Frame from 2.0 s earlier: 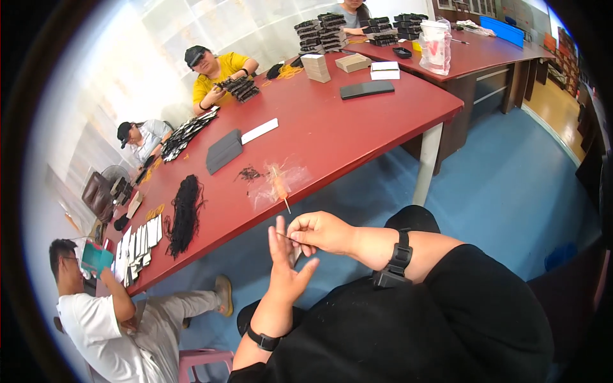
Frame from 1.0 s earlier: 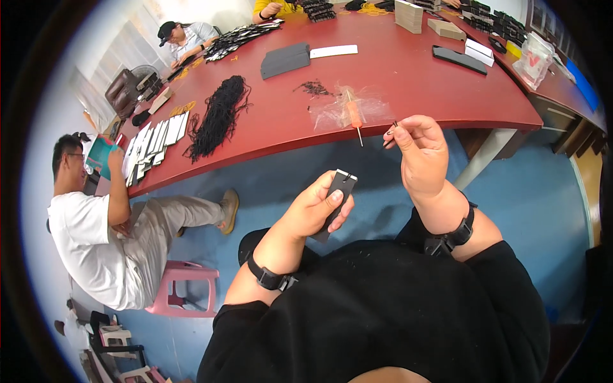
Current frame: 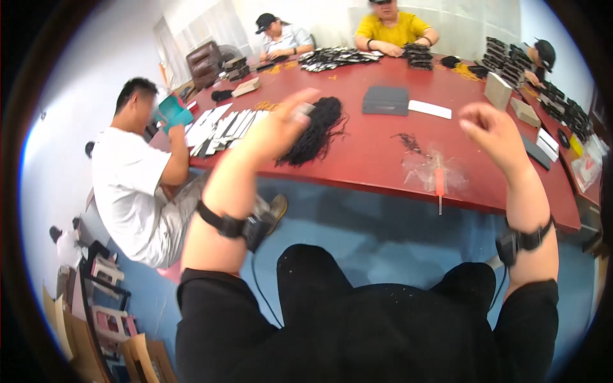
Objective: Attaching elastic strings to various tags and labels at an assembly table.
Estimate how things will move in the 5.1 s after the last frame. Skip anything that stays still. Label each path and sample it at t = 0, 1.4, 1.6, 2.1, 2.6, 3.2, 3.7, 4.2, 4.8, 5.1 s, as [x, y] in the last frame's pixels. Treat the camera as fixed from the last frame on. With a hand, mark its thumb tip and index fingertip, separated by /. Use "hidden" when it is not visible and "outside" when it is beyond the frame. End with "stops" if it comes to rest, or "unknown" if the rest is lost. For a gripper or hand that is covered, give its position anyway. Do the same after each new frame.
black paper tag: hidden [381, 120] [379, 115] [430, 233] [422, 215] [422, 215] hidden hidden hidden hidden
white paper tag: hidden [439, 97] [451, 82] [521, 211] [465, 242] [455, 231] [455, 220] stops
black elastic string: hidden hidden hidden hidden hidden hidden hidden hidden [427, 168] [438, 145]
left hand: [297, 123]/[305, 102] [361, 127]/[358, 118] [362, 126]/[358, 117] [428, 222]/[432, 209] [415, 208]/[412, 200] [392, 218]/[390, 215] [314, 181]/[308, 166] [349, 229]/[358, 225] [401, 166]/[400, 162] [405, 157]/[407, 149]
right hand: [466, 128]/[464, 120] [447, 105]/[446, 104] [454, 91]/[454, 91] [481, 219]/[481, 214] [434, 244]/[435, 242] [429, 233]/[429, 232] [452, 238]/[448, 238] [449, 261]/[443, 256] [452, 187]/[449, 188] [446, 155]/[443, 158]

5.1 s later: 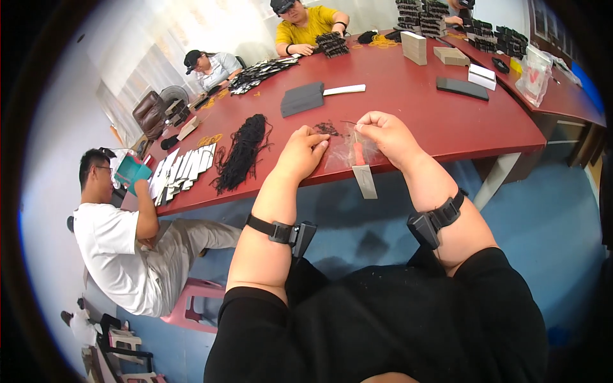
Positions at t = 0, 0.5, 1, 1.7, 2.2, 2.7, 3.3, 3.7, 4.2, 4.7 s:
black elastic string: [347, 122] [345, 133] [362, 228] [372, 234] [334, 197] [334, 197] [357, 226] [352, 176] [355, 171] [364, 205]
left hand: [326, 144]/[326, 136] [320, 178]/[317, 173] [319, 181]/[316, 176] [324, 188]/[319, 185] [325, 191]/[320, 190] [323, 192]/[318, 192] [334, 192]/[330, 191] [347, 216]/[346, 194] [315, 200]/[313, 202] [348, 190]/[346, 177]
right hand: [358, 128]/[357, 131] [357, 136]/[358, 141] [344, 190]/[348, 189] [344, 192]/[349, 191] [344, 198]/[349, 197] [344, 200]/[348, 199] [339, 183]/[333, 184] [359, 147]/[353, 155] [410, 128]/[405, 129] [359, 168]/[353, 171]

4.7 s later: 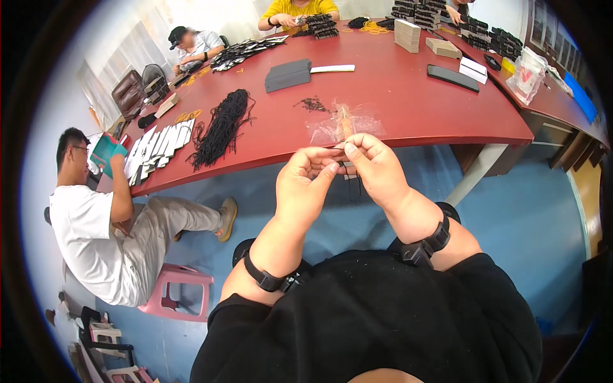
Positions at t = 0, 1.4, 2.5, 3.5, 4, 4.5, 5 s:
black elastic string: [352, 182] [323, 172] [319, 175] [333, 169] [334, 175] [345, 166] [344, 163]
left hand: [335, 166]/[334, 152] [319, 177]/[316, 169] [320, 182]/[318, 175] [327, 173]/[331, 166] [335, 183]/[326, 174] [310, 168]/[311, 167] [316, 159]/[316, 162]
right hand: [349, 143]/[341, 145] [335, 172]/[334, 166] [333, 176]/[331, 174] [339, 171]/[337, 168] [337, 171]/[336, 175] [357, 165]/[355, 167] [359, 161]/[358, 161]

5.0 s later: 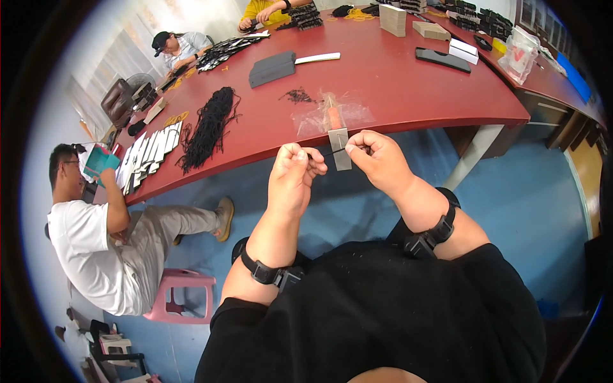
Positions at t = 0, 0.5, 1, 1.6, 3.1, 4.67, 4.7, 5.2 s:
white paper tag: [340, 149] [341, 150] [322, 201] [333, 189] [178, 121] hidden hidden hidden
black elastic string: [333, 153] [319, 153] [327, 173] [336, 173] hidden hidden hidden hidden
black paper tag: hidden hidden hidden hidden hidden [277, 83] [277, 83] [262, 66]
white paper tag: hidden hidden hidden hidden [303, 57] [331, 36] [332, 36] [353, 34]
left hand: [304, 151]/[304, 154] [291, 164]/[288, 165] [308, 195]/[304, 195] [301, 178]/[301, 183] [188, 130]/[168, 115] [258, 97]/[254, 90] [259, 97]/[255, 90] [252, 83]/[244, 75]
right hand: [349, 150]/[348, 151] [351, 144]/[360, 141] [341, 165]/[335, 158] [357, 157]/[350, 160] [373, 78]/[372, 71] [339, 46]/[348, 47] [342, 45]/[351, 48] [360, 52]/[364, 50]

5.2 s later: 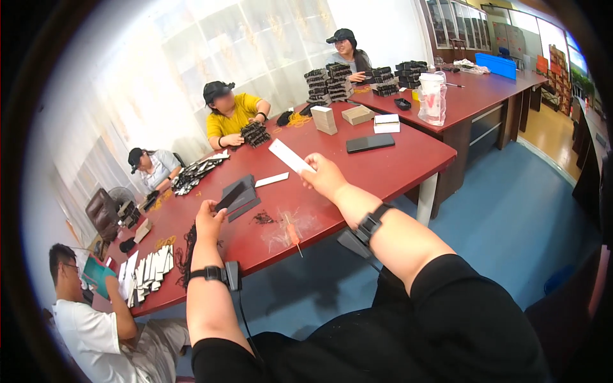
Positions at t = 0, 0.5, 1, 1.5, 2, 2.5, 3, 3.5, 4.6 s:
black paper tag: [230, 197] [259, 227] [311, 272] [291, 266] [291, 266] hidden hidden hidden hidden
white paper tag: [291, 157] [338, 216] [326, 269] [314, 261] [300, 254] stops
black elastic string: hidden hidden hidden hidden hidden [206, 284] [212, 301] [318, 309] [288, 269]
left hand: [225, 211]/[217, 204] [304, 260]/[300, 249] [301, 260]/[303, 248] [287, 261]/[283, 249] [224, 284]/[206, 278] [211, 293]/[205, 289] [207, 320]/[203, 322] [279, 248]/[278, 246] [280, 264]/[265, 263]
right hand: [299, 171]/[303, 167] [352, 225]/[352, 222] [346, 270]/[347, 266] [336, 267]/[336, 264] [338, 256]/[338, 253] [350, 254]/[349, 254] [352, 256]/[347, 256] [297, 247]/[298, 249] [295, 271]/[298, 268]

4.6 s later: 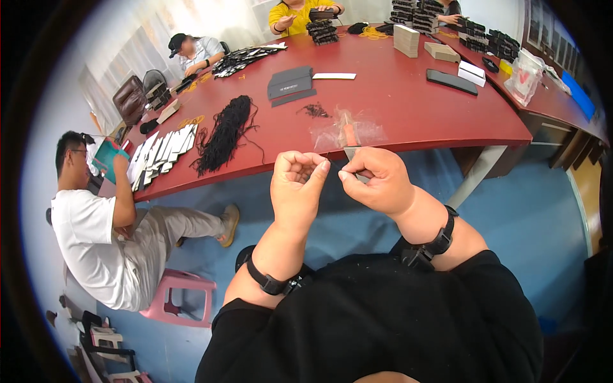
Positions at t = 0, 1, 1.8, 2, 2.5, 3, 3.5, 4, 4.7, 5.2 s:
black elastic string: [337, 174] [377, 153] [345, 204] [354, 215] [366, 208] [349, 189] [345, 193] [333, 168] [334, 224] [332, 185]
left hand: [327, 166]/[309, 159] [353, 197]/[359, 188] [337, 187]/[336, 181] [335, 191]/[335, 186] [338, 198]/[337, 192] [338, 199]/[329, 181] [341, 201]/[338, 199] [330, 173]/[319, 170] [334, 221]/[334, 216] [336, 198]/[335, 192]
right hand: [344, 179]/[350, 177] [403, 119]/[395, 114] [351, 175]/[344, 181] [350, 182]/[345, 186] [350, 187]/[349, 190] [351, 193]/[351, 194] [353, 190]/[353, 185] [340, 167]/[331, 167] [346, 228]/[348, 221] [339, 187]/[341, 183]

